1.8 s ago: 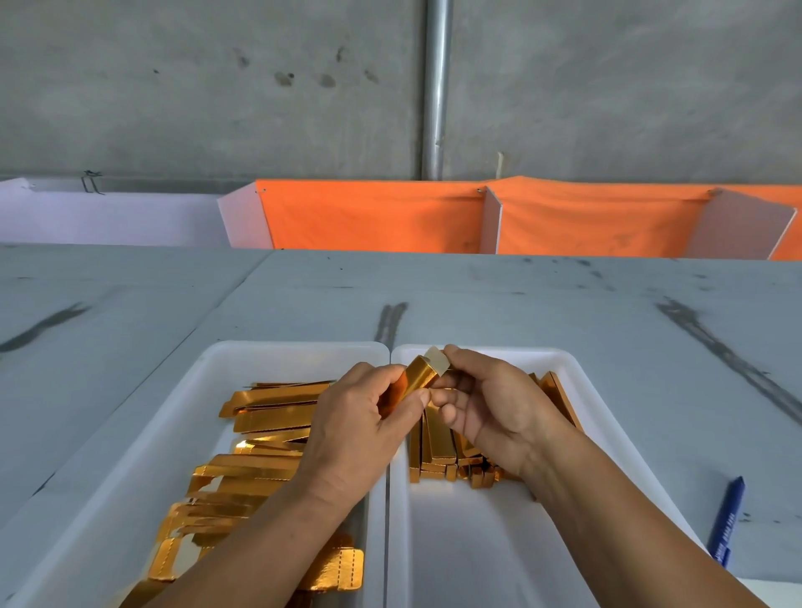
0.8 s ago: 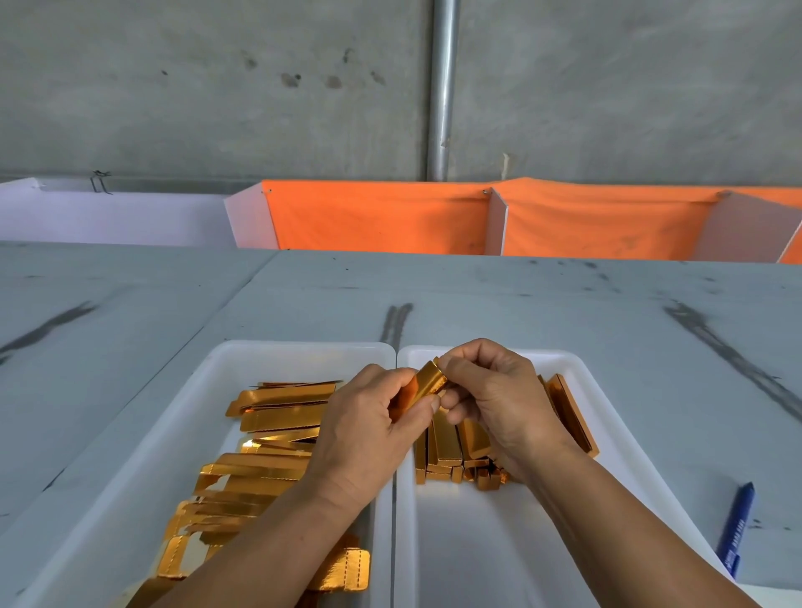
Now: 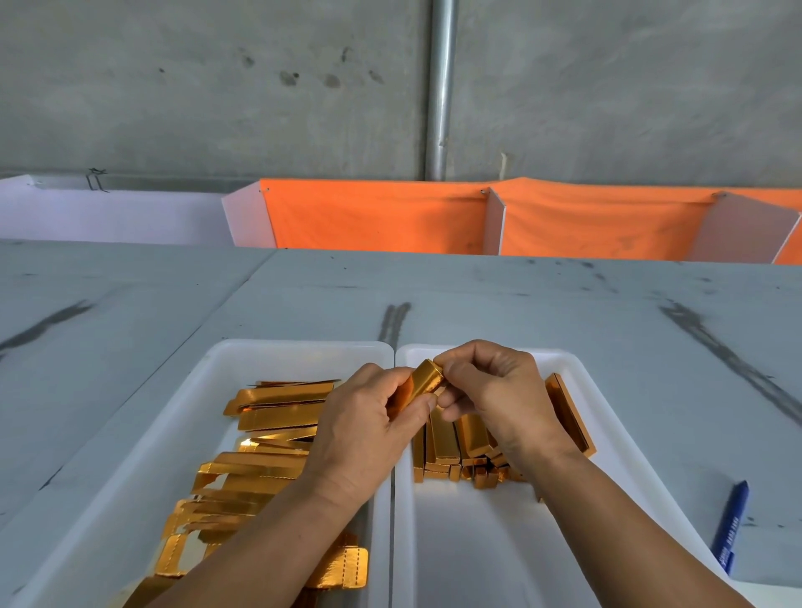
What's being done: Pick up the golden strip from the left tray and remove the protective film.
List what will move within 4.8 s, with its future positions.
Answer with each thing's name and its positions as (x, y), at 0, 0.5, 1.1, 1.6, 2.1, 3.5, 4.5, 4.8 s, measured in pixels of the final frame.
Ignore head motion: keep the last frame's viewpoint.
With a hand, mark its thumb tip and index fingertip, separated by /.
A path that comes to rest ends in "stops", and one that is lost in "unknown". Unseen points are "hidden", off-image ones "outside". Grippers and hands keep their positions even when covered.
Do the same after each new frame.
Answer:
small golden cardboard box: (412, 390) (408, 385) (410, 389) (405, 387) (407, 388) (402, 358) (393, 371) (396, 376)
left hand: (435, 394)/(421, 372) (431, 389)/(417, 370) (434, 394)/(417, 367) (431, 389)/(413, 364) (432, 391)/(414, 362) (411, 362)/(404, 328) (411, 381)/(398, 340) (414, 387)/(399, 343)
right hand: (447, 362)/(432, 366) (437, 360)/(434, 364) (439, 363)/(439, 372) (434, 368)/(429, 373) (432, 367)/(426, 366) (440, 363)/(439, 374) (444, 344)/(435, 354) (430, 360)/(430, 359)

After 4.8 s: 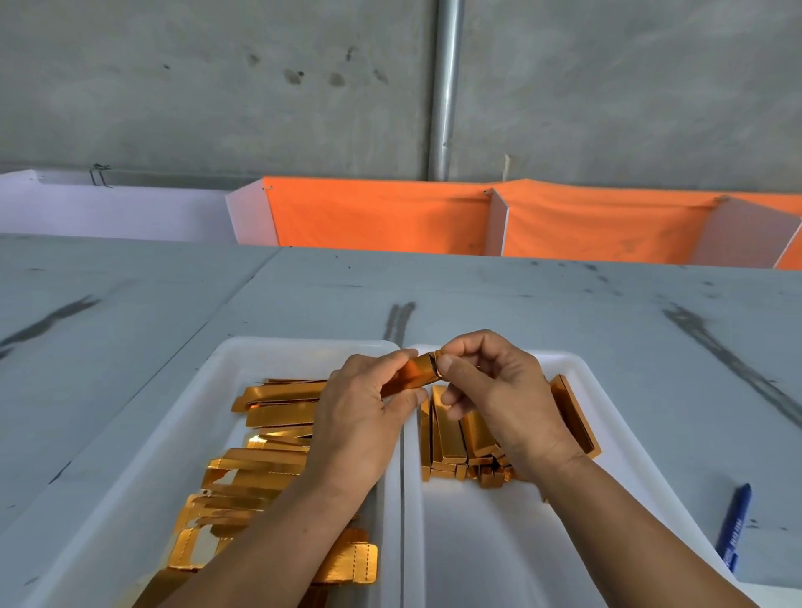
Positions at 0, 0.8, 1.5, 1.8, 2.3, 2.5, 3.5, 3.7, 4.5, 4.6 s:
small golden cardboard box: (406, 375) (407, 380) (402, 376) (402, 378) (411, 379) (412, 379) (416, 380) (418, 378) (419, 374) (425, 372)
right hand: (440, 359)/(440, 359) (437, 369)/(440, 372) (436, 370)/(431, 366) (425, 375)/(429, 372) (438, 366)/(441, 373) (436, 365)/(438, 369) (414, 373)/(430, 361) (417, 372)/(432, 360) (426, 363)/(435, 349) (438, 360)/(443, 341)

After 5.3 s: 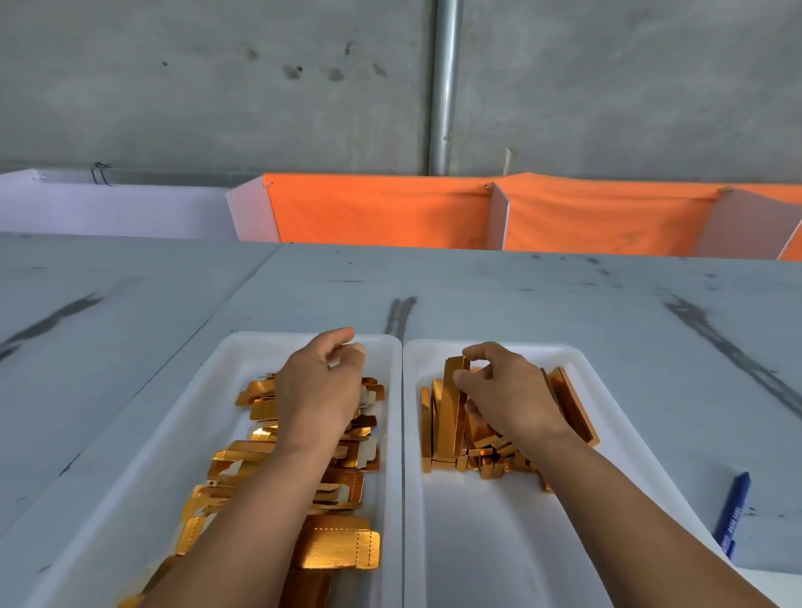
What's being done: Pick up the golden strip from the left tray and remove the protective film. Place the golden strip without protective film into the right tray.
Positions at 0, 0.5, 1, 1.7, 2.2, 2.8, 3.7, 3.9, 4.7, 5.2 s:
small golden cardboard box: (450, 406) (451, 424) stops
small golden cardboard box: hidden hidden hidden (304, 438) (286, 426) (395, 392) (407, 388) (414, 385) (398, 368) (405, 374)
left hand: (350, 341)/(352, 323) (338, 439)/(349, 418) (350, 434)/(356, 415) (359, 437)/(370, 421) (368, 348)/(380, 342) (431, 397)/(416, 338) (435, 389)/(425, 365) (444, 389)/(428, 352) (425, 371)/(405, 370) (435, 381)/(404, 379)
right hand: (463, 367)/(462, 345) (457, 369)/(445, 353) (447, 378)/(431, 369) (439, 381)/(423, 378) (427, 376)/(415, 380) (439, 363)/(430, 379) (446, 355)/(437, 376) (454, 351)/(445, 373) (443, 352)/(435, 359) (439, 367)/(433, 364)

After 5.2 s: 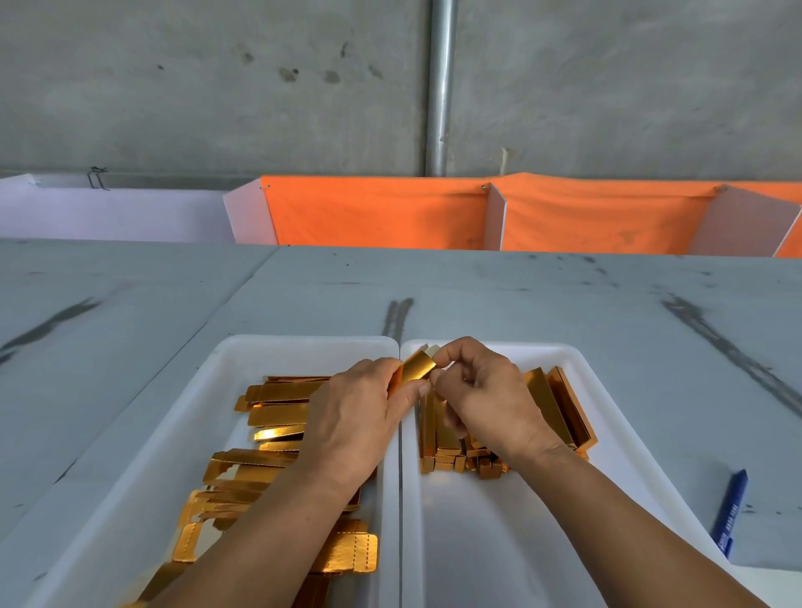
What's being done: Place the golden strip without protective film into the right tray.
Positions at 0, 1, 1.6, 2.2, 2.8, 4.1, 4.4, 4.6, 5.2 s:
small golden cardboard box: (401, 376) (415, 386) (412, 385) (410, 383) (415, 378) stops
left hand: (431, 382)/(401, 381) (444, 397)/(427, 365) (443, 396)/(426, 355) (439, 389)/(419, 358) (444, 387)/(423, 358) (448, 388)/(427, 357) (454, 395)/(430, 362) (454, 396)/(432, 364) (445, 391)/(426, 363)
right hand: (436, 369)/(429, 365) (448, 353)/(445, 356) (447, 351)/(436, 364) (446, 348)/(433, 361) (467, 350)/(443, 351) (441, 349)/(434, 360) (443, 352)/(439, 362) (445, 353)/(443, 363) (444, 351)/(435, 358)

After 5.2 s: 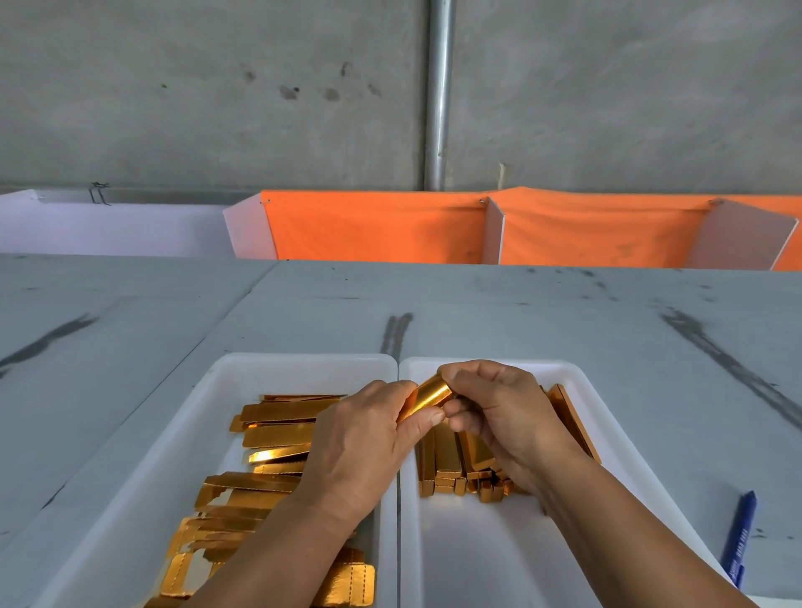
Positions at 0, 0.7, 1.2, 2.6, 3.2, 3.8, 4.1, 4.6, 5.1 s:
left hand: (444, 413)/(424, 382) (444, 419)/(427, 376) (449, 424)/(432, 366) (442, 407)/(417, 373) (442, 404)/(414, 388) (440, 407)/(416, 387) (441, 407)/(416, 389) (445, 413)/(425, 378) (442, 418)/(423, 367)
right hand: (443, 371)/(434, 377) (445, 381)/(442, 382) (445, 382)/(444, 386) (444, 380)/(437, 378) (437, 378)/(432, 376) (436, 377)/(428, 376) (436, 375)/(428, 368) (441, 379)/(425, 368) (433, 393)/(433, 393)

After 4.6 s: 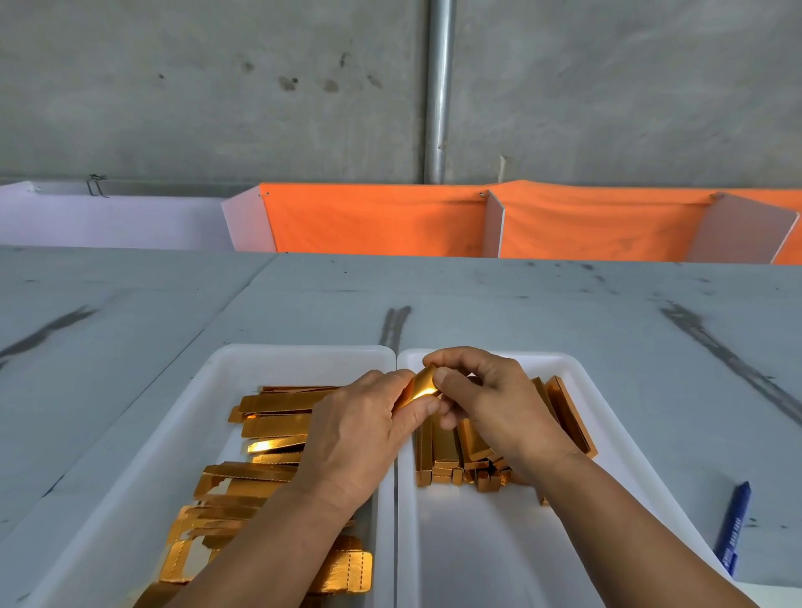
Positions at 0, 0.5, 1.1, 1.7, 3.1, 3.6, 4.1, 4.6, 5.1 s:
small golden cardboard box: (411, 392) (406, 392) (387, 355) (389, 352) (410, 390) (410, 387) (402, 378) (403, 383) (404, 385)
left hand: (442, 403)/(423, 369) (440, 408)/(421, 359) (399, 356)/(370, 327) (404, 369)/(389, 338) (436, 404)/(411, 356) (440, 399)/(421, 369) (429, 390)/(406, 370) (433, 395)/(406, 376) (433, 394)/(409, 366)
right hand: (439, 370)/(423, 359) (431, 383)/(431, 383) (405, 403)/(421, 396) (421, 380)/(419, 369) (436, 350)/(440, 402) (455, 346)/(441, 392) (443, 363)/(440, 361) (430, 370)/(429, 366) (427, 370)/(424, 371)

